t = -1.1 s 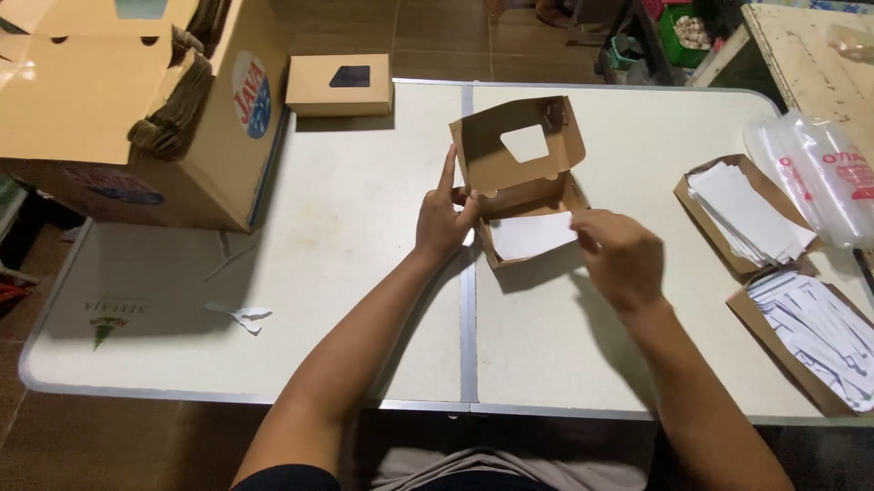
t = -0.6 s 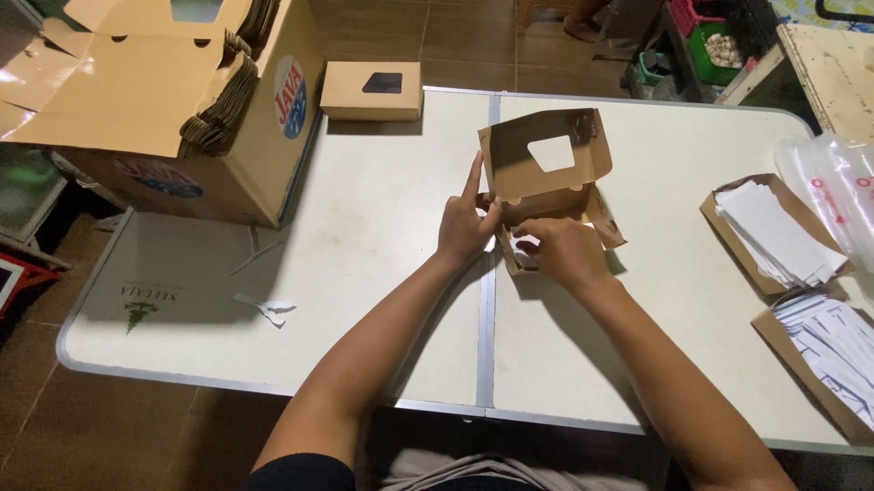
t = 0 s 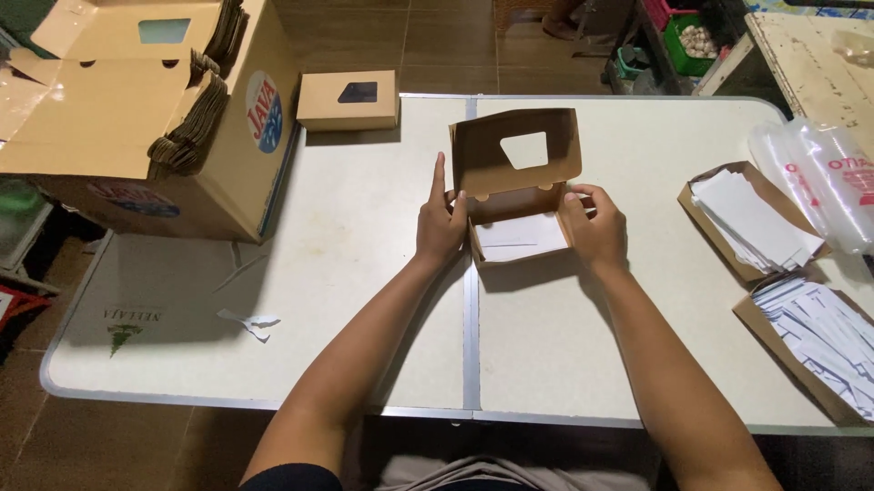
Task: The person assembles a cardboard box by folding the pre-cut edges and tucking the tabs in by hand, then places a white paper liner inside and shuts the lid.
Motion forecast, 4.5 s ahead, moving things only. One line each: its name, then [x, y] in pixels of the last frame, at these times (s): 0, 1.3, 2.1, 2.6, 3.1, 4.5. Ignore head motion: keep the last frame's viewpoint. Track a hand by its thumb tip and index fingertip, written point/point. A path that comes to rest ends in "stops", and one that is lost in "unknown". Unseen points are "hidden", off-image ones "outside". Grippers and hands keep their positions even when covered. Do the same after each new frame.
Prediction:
brown cardboard box with window lid: [518, 198] [510, 189] [523, 184] [541, 183] [543, 196] [534, 202]
left hand: [459, 199]/[439, 156] [441, 202]/[455, 163] [466, 212]/[467, 169] [485, 225]/[482, 194] [487, 218]/[488, 213] [480, 242]/[494, 183]
right hand: [571, 195]/[573, 191] [553, 234]/[557, 186] [561, 220]/[574, 178] [526, 227]/[521, 194] [517, 232]/[522, 204] [516, 249]/[500, 208]

